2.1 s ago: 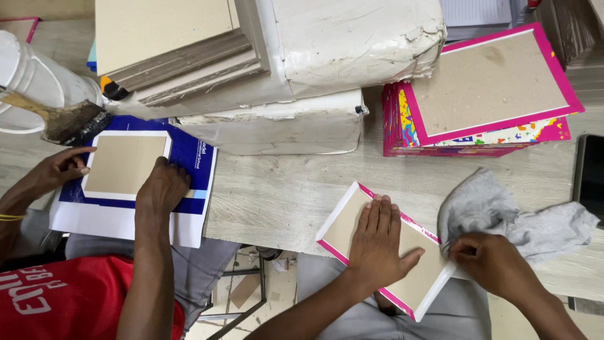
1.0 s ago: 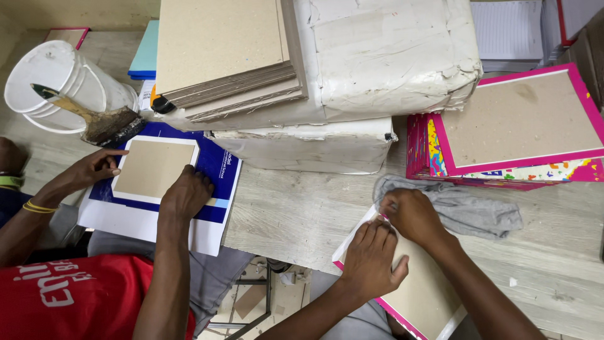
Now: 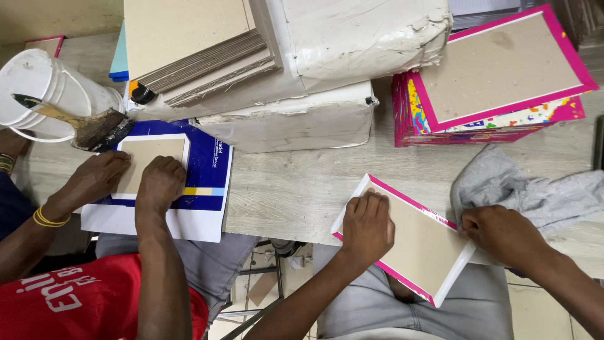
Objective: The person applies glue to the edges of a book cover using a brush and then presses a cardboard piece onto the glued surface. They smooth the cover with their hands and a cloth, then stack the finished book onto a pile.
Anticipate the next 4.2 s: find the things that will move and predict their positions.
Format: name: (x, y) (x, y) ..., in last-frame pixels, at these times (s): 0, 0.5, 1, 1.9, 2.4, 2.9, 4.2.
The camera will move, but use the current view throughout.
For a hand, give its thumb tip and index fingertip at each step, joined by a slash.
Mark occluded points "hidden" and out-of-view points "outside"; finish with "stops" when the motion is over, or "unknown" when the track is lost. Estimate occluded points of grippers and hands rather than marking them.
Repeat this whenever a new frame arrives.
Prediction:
pink-edged cardboard book cover: (406, 240) (403, 237) (410, 232) (476, 297) (476, 296) (480, 304) (409, 273)
grey cloth: (519, 196) (534, 185) stops
left hand: (385, 216)/(384, 200) (395, 262)/(403, 284) (405, 266)/(407, 290) (411, 242)/(408, 253) (415, 247)/(422, 243) (415, 248)/(416, 257) (385, 238)/(377, 263)
right hand: (468, 233)/(478, 239) (469, 194)/(466, 190) (424, 189)/(440, 216) (414, 254)/(423, 255) (430, 241)/(423, 248) (420, 254)/(425, 269) (434, 238)/(417, 209)

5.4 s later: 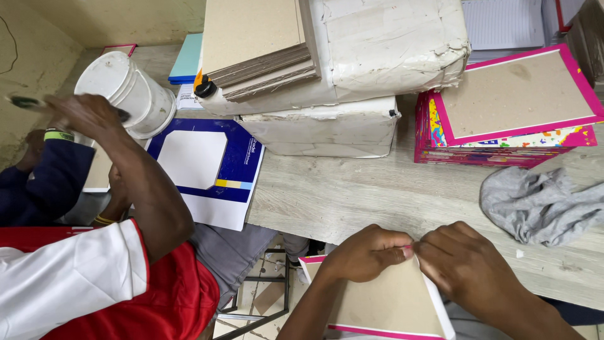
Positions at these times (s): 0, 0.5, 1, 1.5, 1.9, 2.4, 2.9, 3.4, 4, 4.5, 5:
pink-edged cardboard book cover: (382, 297) (398, 264) (403, 256) (419, 247) (418, 251) (407, 251) (390, 256) stops
grey cloth: (538, 206) (538, 206) (538, 206) (538, 206) (538, 206) (538, 206) (462, 182) (451, 173) (457, 181) (493, 200) (488, 211)
left hand: (410, 250)/(393, 261) (369, 221)/(370, 231) (372, 204)/(355, 224) (405, 209)/(403, 191) (428, 219)/(419, 197) (418, 223)/(428, 202) (398, 227)/(411, 217) (394, 227)/(403, 219) stops
right hand: (422, 258)/(418, 256) (468, 232)/(453, 225) (461, 238)/(463, 268) (458, 195)/(454, 200) (437, 221)/(444, 205) (442, 238)/(444, 225) (425, 216)/(414, 216) (395, 193)/(398, 193) (417, 202)/(408, 204) (441, 229)/(448, 235) (445, 236)/(448, 242)

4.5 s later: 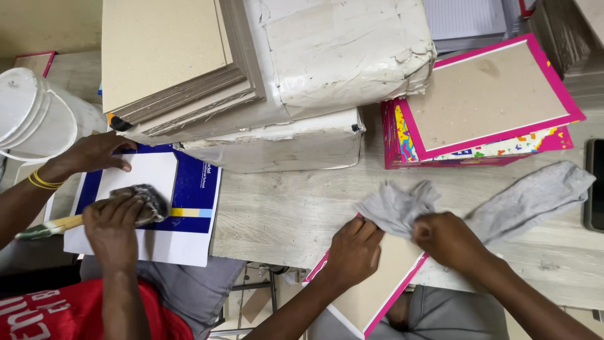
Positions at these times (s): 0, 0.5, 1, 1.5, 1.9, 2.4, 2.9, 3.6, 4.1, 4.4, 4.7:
pink-edged cardboard book cover: (373, 276) (370, 271) (372, 266) (364, 273) (418, 294) (446, 330) (447, 336) (418, 290) (411, 326) (410, 334) outside
grey cloth: (472, 206) (467, 216) (539, 199) stops
left hand: (372, 240)/(384, 229) (370, 237)/(383, 228) (323, 265)/(321, 263) (316, 276)/(319, 281) (355, 273)/(361, 279) (388, 286)/(397, 270) (414, 284)/(408, 294) (358, 280)/(356, 296) (403, 293)/(390, 304) (406, 294)/(396, 307) (409, 306)/(397, 320)
right hand: (420, 234)/(427, 242) (425, 243)/(428, 249) (498, 218)/(494, 210) (392, 252)/(386, 243) (363, 280)/(369, 276) (398, 271)/(404, 284) (412, 286)/(426, 299) (485, 245)/(474, 243) (408, 302)/(398, 287) (423, 287)/(423, 289) (427, 301)/(428, 298)

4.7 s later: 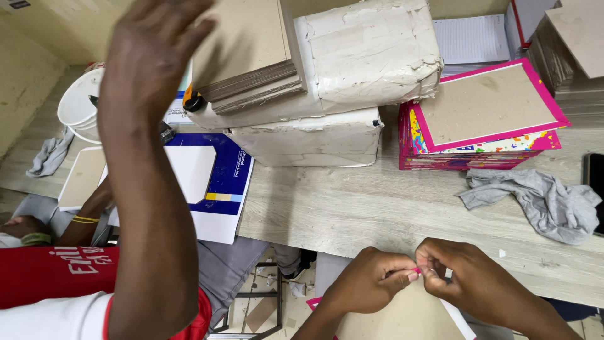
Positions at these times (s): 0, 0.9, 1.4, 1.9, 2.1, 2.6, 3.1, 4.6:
pink-edged cardboard book cover: (404, 314) (394, 294) (396, 290) (405, 243) (407, 246) (407, 252) (384, 254) (385, 257)
grey cloth: (538, 200) (538, 200) (538, 200) (538, 200) (538, 200) (538, 200) (538, 200) (487, 209)
left hand: (413, 273)/(403, 286) (371, 239)/(359, 249) (369, 231)/(348, 243) (396, 214)/(390, 186) (401, 210)/(388, 185) (420, 221)/(417, 193) (407, 237)/(414, 216) (387, 244)/(398, 238)
right hand: (431, 278)/(432, 275) (456, 240)/(434, 249) (441, 258)/(451, 288) (443, 201)/(436, 203) (443, 211)/(437, 196) (424, 225)/(431, 206) (468, 198)/(467, 178) (428, 238)/(431, 245)

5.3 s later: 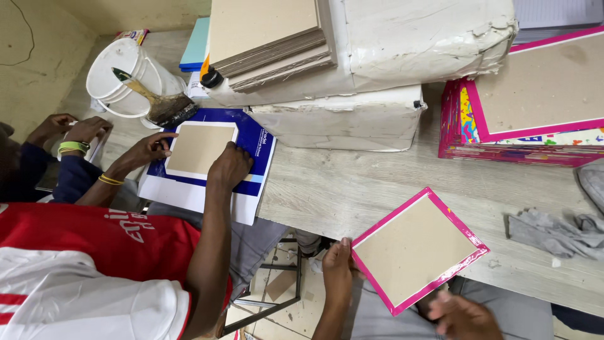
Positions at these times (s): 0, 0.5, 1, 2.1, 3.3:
pink-edged cardboard book cover: (418, 250) (424, 247) (435, 244) (551, 104) hidden
bunch of pink book covers: (543, 85) (543, 85) (543, 85) (576, 39) (452, 196)
left hand: (346, 240)/(352, 256) (347, 240)/(361, 256) (365, 246)/(362, 266) (491, 122)/(448, 104) (402, 205)/(387, 162)
right hand: (446, 298)/(438, 297) (398, 306)/(398, 297) (426, 310)/(424, 286) outside (476, 228)/(489, 195)

